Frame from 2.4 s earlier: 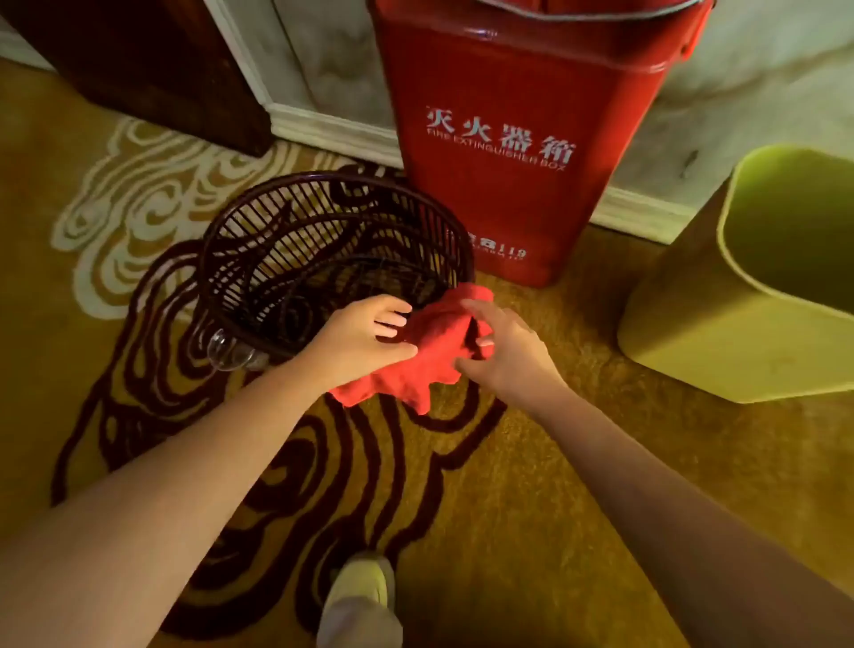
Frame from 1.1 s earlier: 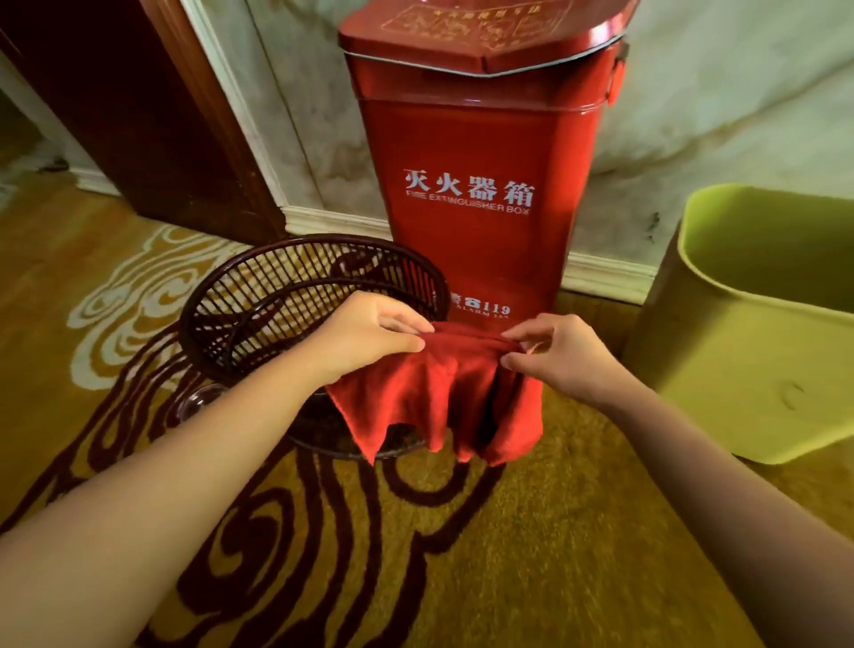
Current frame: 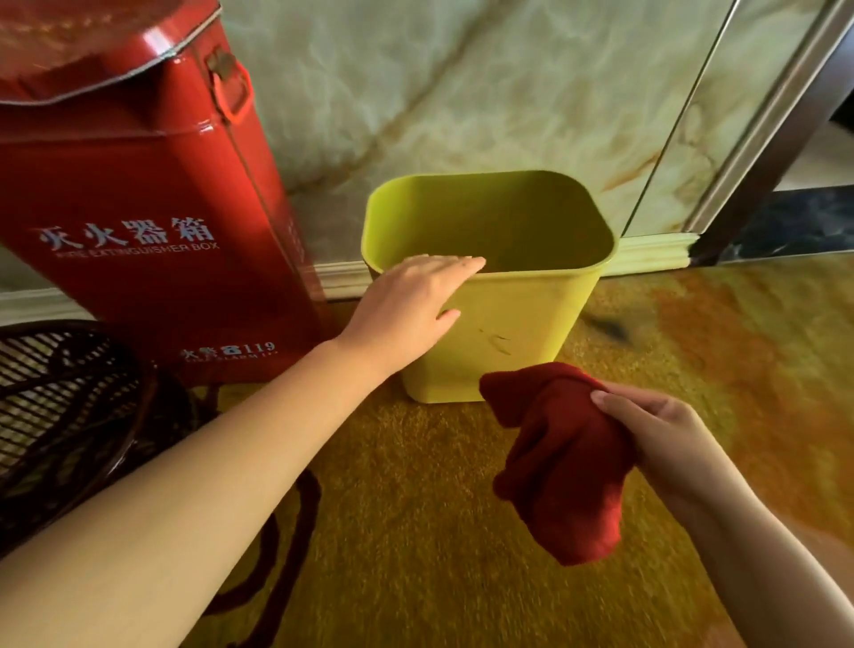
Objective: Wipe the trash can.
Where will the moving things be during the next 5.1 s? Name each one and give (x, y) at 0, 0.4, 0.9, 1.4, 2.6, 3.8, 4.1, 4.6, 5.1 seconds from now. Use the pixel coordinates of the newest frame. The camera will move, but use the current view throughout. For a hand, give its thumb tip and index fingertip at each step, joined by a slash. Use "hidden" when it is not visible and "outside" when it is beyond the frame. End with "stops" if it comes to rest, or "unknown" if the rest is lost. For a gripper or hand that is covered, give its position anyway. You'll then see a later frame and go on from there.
red rag: (563, 457) (597, 462) (637, 452) (580, 318) (477, 315) (532, 338) (540, 338) (554, 333) (596, 332)
yellow-green plastic trash can: (487, 283) (475, 298) (444, 345) (429, 345) (447, 349) (442, 358) (447, 351) (449, 321) (470, 314)
left hand: (458, 308)/(479, 255) (461, 285)/(469, 271) (379, 274)/(415, 237) (377, 261)/(422, 223) (383, 265)/(429, 229) (362, 295)/(390, 245) (378, 281)/(393, 251) (452, 214)/(457, 199) (445, 247)/(450, 238)
right hand: (588, 395)/(574, 382) (640, 405)/(632, 393) (687, 401)/(675, 383) (504, 315)/(521, 281) (392, 342)/(416, 279) (510, 292)/(521, 254) (517, 287)/(528, 253) (500, 333)/(530, 284) (575, 302)/(592, 271)

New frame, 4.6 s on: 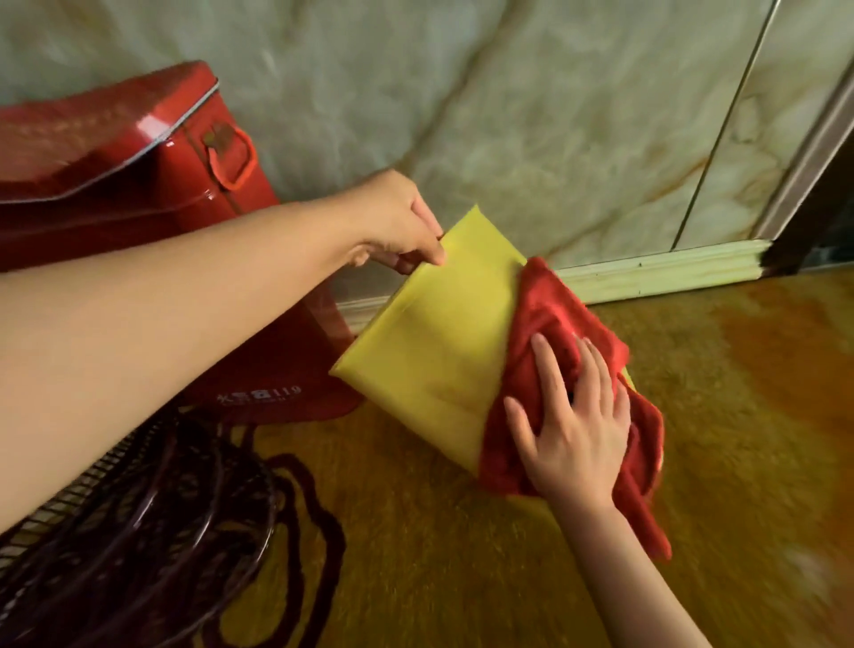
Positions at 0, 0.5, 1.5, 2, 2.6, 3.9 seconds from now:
red rag: (574, 387) (631, 380) (621, 289) (603, 305) (542, 307) (551, 341)
yellow-green plastic trash can: (474, 358) (504, 351) (503, 300) (480, 298) (458, 324) (453, 330)
left hand: (449, 263)/(452, 248) (441, 299)/(447, 289) (463, 224)/(455, 213) (419, 326)/(406, 250) (456, 220)/(455, 183) (488, 226)/(497, 219)
right hand: (511, 388)/(544, 330) (602, 346)/(624, 307) (563, 277)/(571, 229) (562, 270)/(566, 230) (501, 288)/(536, 223) (511, 314)/(535, 272)

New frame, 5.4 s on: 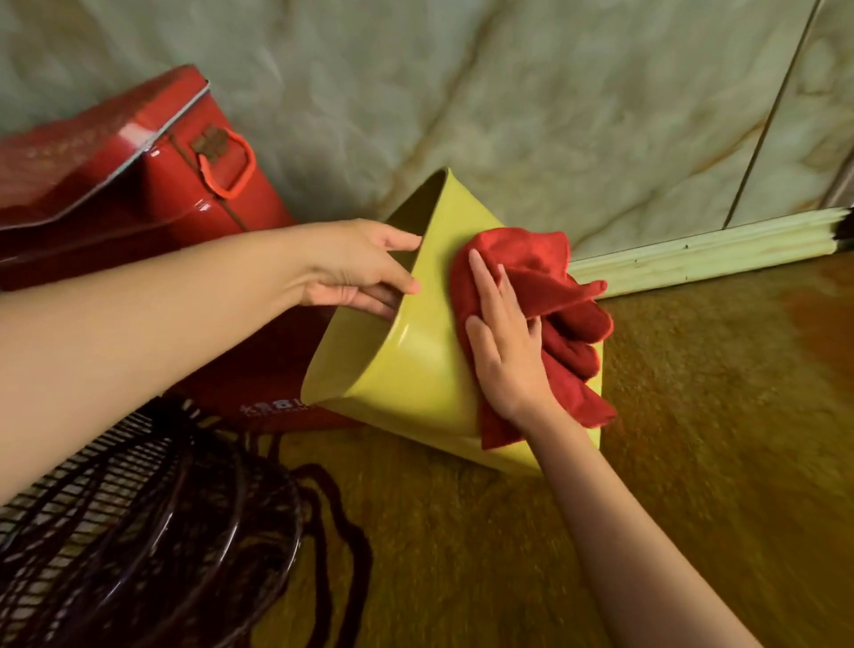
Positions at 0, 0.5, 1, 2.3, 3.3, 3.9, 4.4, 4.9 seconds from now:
red rag: (536, 327) (588, 306) (588, 330) (660, 354) (684, 281) (645, 320) (673, 330) (592, 424)
yellow-green plastic trash can: (438, 337) (476, 325) (499, 314) (544, 295) (539, 296) (561, 296) (553, 286) (484, 348)
left hand: (421, 294)/(435, 251) (513, 252)/(522, 234) (500, 275)/(509, 268) (522, 257)/(532, 261) (578, 244)/(559, 264) (530, 257)/(583, 226) (530, 263)/(564, 224) (528, 248)/(526, 238)
right hand: (468, 314)/(474, 247) (536, 280)/(539, 218) (592, 286)/(594, 233) (616, 306)/(671, 261) (596, 256)/(642, 181) (656, 251)/(666, 218) (640, 291)/(666, 240) (606, 345)/(570, 356)

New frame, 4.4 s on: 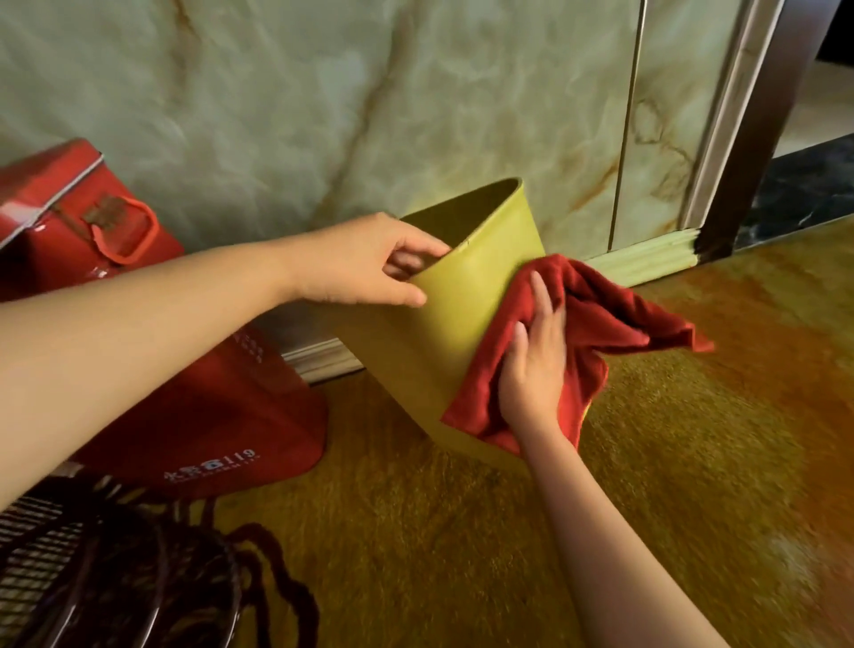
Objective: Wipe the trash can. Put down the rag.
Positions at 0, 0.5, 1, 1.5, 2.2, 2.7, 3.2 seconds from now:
red rag: (554, 347) (512, 440) (488, 438) (510, 427) (445, 488) (335, 548) (24, 626)
yellow-green plastic trash can: (447, 321) (396, 382) (384, 380) (416, 357) (394, 372) stops
left hand: (421, 303)/(449, 266) (422, 289)/(421, 279) (429, 318)/(425, 317) (436, 347)/(446, 341) (436, 494)/(421, 420) (310, 517)/(315, 479) outside
right hand: (522, 317)/(538, 272) (514, 366)/(487, 379) (491, 404)/(545, 356) (519, 418)/(545, 349) (462, 457)/(477, 389) (373, 485)/(376, 442) (45, 524)/(27, 516)

